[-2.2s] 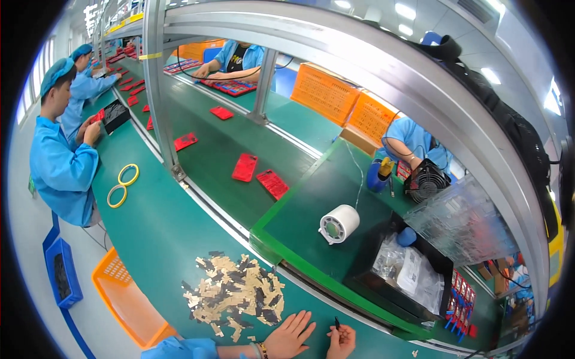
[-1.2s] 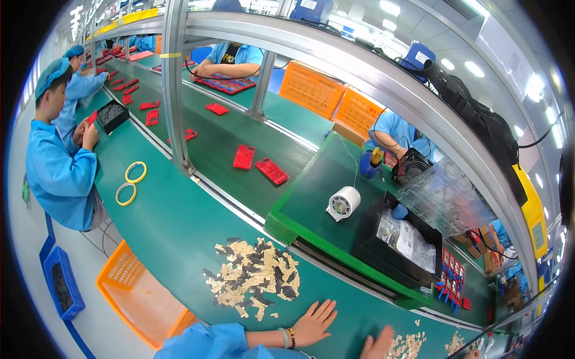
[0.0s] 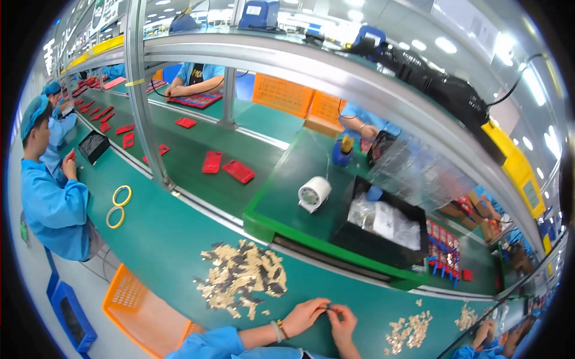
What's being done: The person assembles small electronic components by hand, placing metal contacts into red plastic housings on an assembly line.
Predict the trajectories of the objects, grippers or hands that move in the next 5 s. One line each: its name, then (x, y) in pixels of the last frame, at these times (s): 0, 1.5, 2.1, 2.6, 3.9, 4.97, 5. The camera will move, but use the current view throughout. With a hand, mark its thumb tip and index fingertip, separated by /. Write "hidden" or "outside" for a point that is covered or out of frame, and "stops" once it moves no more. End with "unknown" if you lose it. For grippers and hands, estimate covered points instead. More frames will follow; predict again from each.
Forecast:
left hand: (325, 312)/(329, 305) (314, 316)/(321, 302) (323, 327)/(331, 316) (324, 339)/(327, 333) (311, 313)/(328, 279) (264, 279)/(260, 262) (261, 279)/(258, 264)
right hand: (328, 312)/(332, 308) (321, 253)/(347, 220) (311, 325)/(320, 303) (308, 331)/(303, 311) (323, 325)/(329, 306) (339, 317)/(351, 298) (334, 317)/(345, 298)

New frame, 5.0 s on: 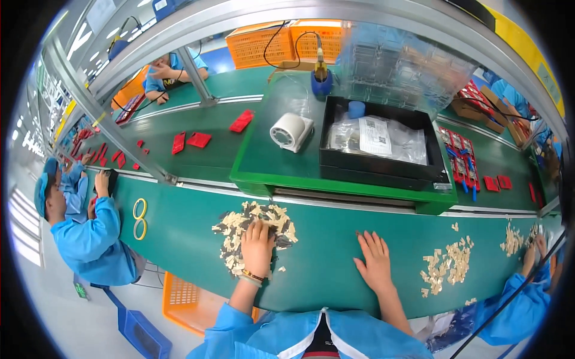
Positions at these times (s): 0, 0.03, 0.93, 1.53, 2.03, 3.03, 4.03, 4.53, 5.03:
left hand: (275, 237)/(264, 222) (271, 238)/(263, 225) (226, 219)/(227, 216) (238, 219)/(237, 216) (255, 229)/(256, 226) (317, 246)/(319, 243) (327, 254)/(327, 250) (332, 251)/(334, 246) (259, 248)/(262, 236)
right hand: (363, 258)/(369, 234) (358, 259)/(363, 235) (282, 252)/(280, 222) (278, 234)/(270, 208) (282, 235)/(275, 208) (348, 251)/(361, 230) (488, 185)/(494, 169) (484, 202)/(495, 187) (439, 254)/(463, 237)

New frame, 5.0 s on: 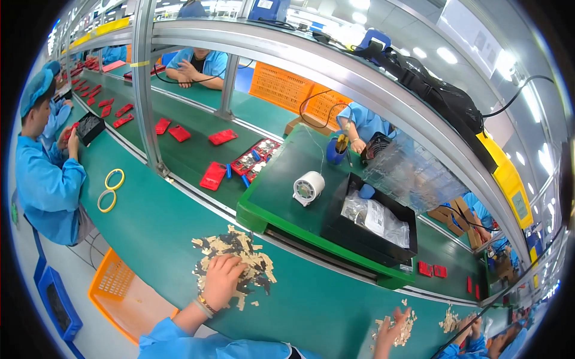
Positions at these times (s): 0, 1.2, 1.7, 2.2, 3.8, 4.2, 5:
left hand: (239, 277)/(248, 268) (312, 335)/(321, 325) (313, 340)/(320, 329) (315, 340)/(324, 329) (319, 339)/(326, 326) (319, 339)/(327, 327) (423, 292)/(433, 284)
right hand: (387, 320)/(411, 309) (281, 294)/(290, 276) (286, 298)/(294, 279) (292, 297)/(301, 279) stops

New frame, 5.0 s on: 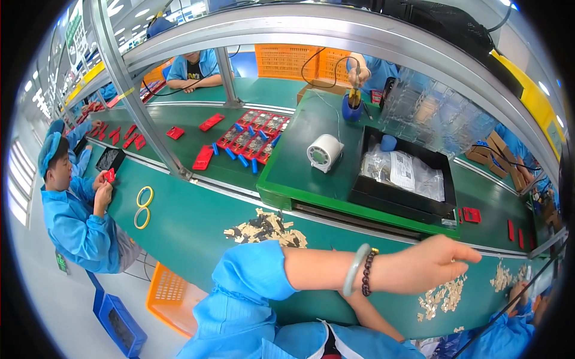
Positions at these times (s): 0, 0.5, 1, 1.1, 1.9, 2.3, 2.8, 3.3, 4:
red plastic housing: (471, 215) (471, 215) (471, 215) (471, 215) (471, 215) (471, 215) (471, 215) (460, 213) (407, 270)
left hand: (461, 261)/(474, 248) (372, 313)/(397, 282) unknown
right hand: (331, 269)/(336, 251) (330, 272)/(334, 253) (331, 269)/(334, 249) (334, 269)/(337, 250) (332, 267)/(336, 247) (327, 273)/(331, 253) (435, 268)/(453, 256) (460, 224)/(465, 203) (407, 285)/(415, 271)

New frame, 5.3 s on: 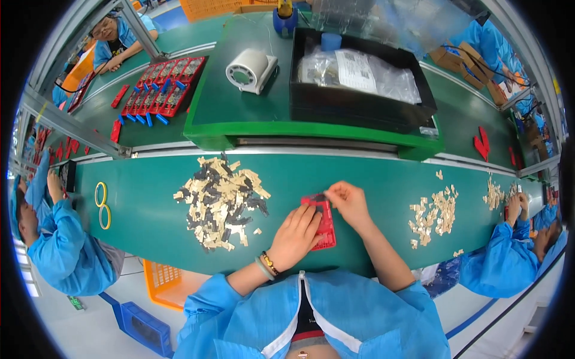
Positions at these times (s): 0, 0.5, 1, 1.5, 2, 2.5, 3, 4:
red plastic housing: (320, 222) (293, 217) (187, 115) (160, 113) stops
red plastic housing: (484, 137) (484, 137) (484, 137) (484, 137) (484, 137) (484, 137) (484, 137) (471, 133)
small black pick tool: (321, 195) (342, 194) (337, 194) (338, 197) hidden hidden hidden hidden
left hand: (320, 239)/(319, 215) (280, 237)/(289, 222) (183, 134)/(182, 107) (169, 128)/(144, 96) (213, 241)/(192, 225) (268, 196)/(273, 162) (317, 209)/(323, 182) (313, 253)/(324, 226)
right hand: (326, 196)/(327, 199) (347, 197)/(347, 196) (342, 198)/(342, 196) (341, 200)/(341, 198) (444, 185)/(458, 174) (419, 238)/(401, 221) (435, 132)/(422, 104) (468, 140)/(476, 129)

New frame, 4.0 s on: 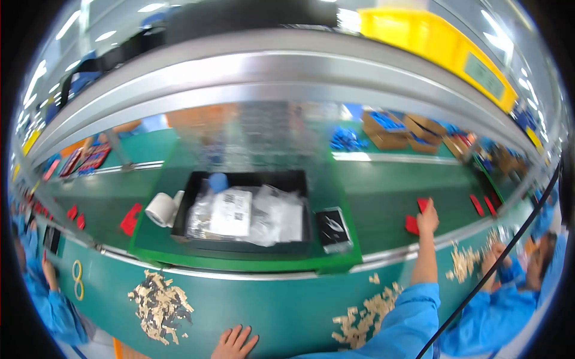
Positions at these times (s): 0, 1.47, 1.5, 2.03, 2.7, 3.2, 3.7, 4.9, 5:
red plastic housing: (423, 206) (231, 341) (229, 339) (241, 337) stops
small black pick tool: hidden hidden hidden (251, 314) (232, 314) (249, 317) (243, 319) (247, 319) (249, 319)
left hand: (251, 356)/(254, 335) outside outside (244, 346)/(248, 332) (248, 356)/(255, 346) (249, 347)/(244, 330) (247, 345)/(243, 331) (247, 343)/(243, 334) (243, 341)/(241, 330)
right hand: (424, 214)/(431, 198) (257, 337)/(235, 334) (257, 336)/(235, 334) (256, 314)/(259, 314) (240, 323)/(236, 317) (252, 315)/(254, 315) (247, 316)/(248, 317) (251, 323)/(251, 316) (256, 323)/(256, 313)

